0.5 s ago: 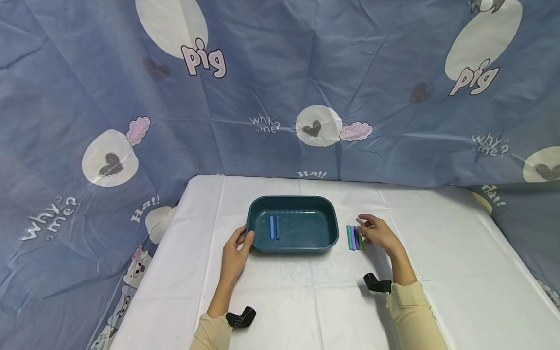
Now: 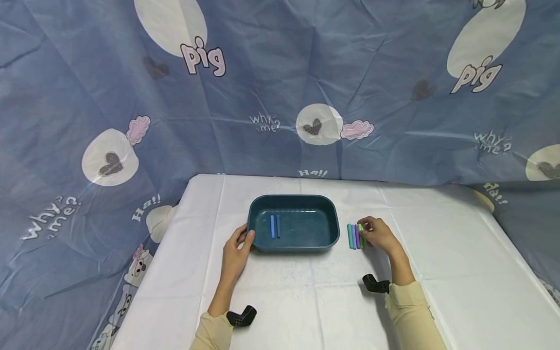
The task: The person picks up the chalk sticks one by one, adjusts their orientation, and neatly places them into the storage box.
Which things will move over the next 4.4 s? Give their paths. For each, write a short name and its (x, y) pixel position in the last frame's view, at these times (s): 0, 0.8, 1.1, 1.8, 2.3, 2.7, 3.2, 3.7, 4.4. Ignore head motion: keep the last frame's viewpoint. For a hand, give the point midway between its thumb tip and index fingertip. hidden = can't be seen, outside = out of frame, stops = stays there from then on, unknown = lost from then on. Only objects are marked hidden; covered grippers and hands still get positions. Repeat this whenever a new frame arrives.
lime green chalk stick: (361, 235) (361, 234) (360, 230) (346, 215) (338, 213) (329, 214) (318, 216) (312, 217) (301, 220)
right hand: (354, 227) (354, 225) (354, 220) (340, 207) (331, 204) (322, 205) (311, 206) (305, 208) (294, 211)

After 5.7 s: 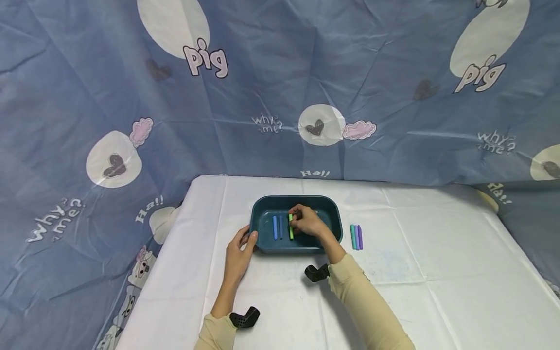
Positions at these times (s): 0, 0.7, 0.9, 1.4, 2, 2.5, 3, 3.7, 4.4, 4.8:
right hand: (283, 219) (279, 220) (279, 219) (281, 218) (293, 213) (306, 210) (325, 206) (342, 208) (356, 214) (357, 221)

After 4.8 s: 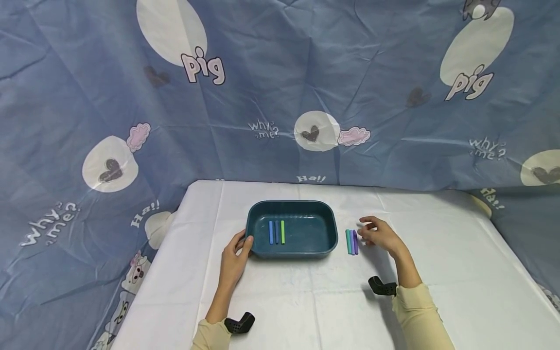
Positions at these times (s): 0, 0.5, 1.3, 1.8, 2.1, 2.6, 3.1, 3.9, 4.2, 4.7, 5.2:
dark purple chalk stick: (355, 242) (354, 242) (355, 241) (358, 237) (356, 232) (351, 229) (343, 222) (333, 222) (327, 221) (319, 221) (313, 221)
right hand: (353, 226) (350, 235) (351, 234) (354, 229) (351, 225) (346, 220) (337, 216) (328, 214) (321, 214) (312, 214) (306, 214)

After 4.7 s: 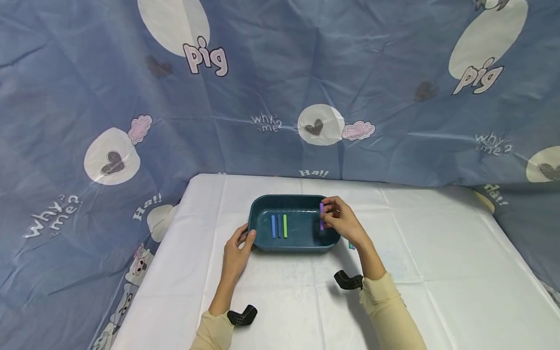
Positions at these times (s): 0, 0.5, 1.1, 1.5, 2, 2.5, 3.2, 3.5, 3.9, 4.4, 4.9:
dark purple chalk stick: (322, 217) (316, 217) (305, 219) (302, 221) (295, 223) (293, 225) stops
right hand: (315, 209) (309, 209) (298, 212) (295, 213) (289, 216) (285, 218) (283, 219) (283, 219) (284, 219) (289, 216) (301, 208)

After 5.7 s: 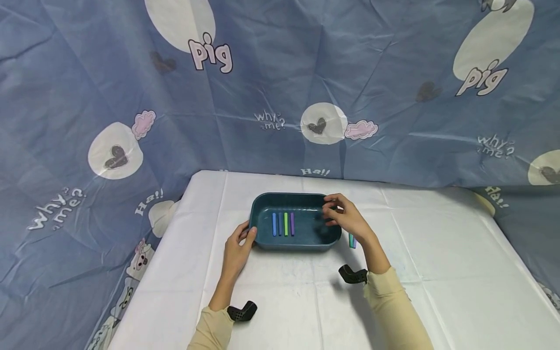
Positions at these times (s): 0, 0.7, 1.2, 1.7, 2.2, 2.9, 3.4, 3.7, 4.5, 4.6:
lavender chalk stick: (354, 242) (354, 242) (354, 242) (354, 242) (354, 242) (356, 234) (357, 229) (353, 224) (344, 216) (341, 215)
right hand: (318, 204) (332, 205) (342, 213) (353, 219) (352, 225) (352, 226) (352, 219) (348, 215) (338, 206) (335, 206)

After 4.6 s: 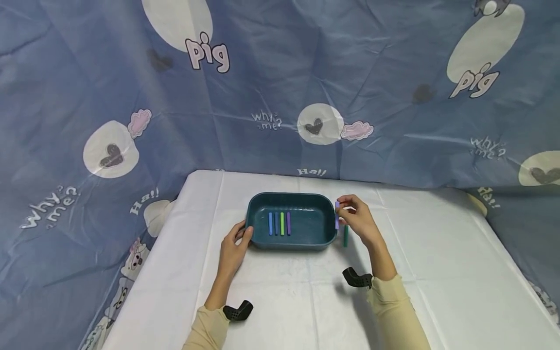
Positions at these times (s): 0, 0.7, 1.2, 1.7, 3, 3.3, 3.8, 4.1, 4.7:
lavender chalk stick: (337, 215) (319, 217) (313, 218) (304, 221) (298, 223) stops
right hand: (331, 206) (313, 206) (304, 208) (297, 210) (291, 214) (293, 211) (301, 205) (314, 199) (329, 201)

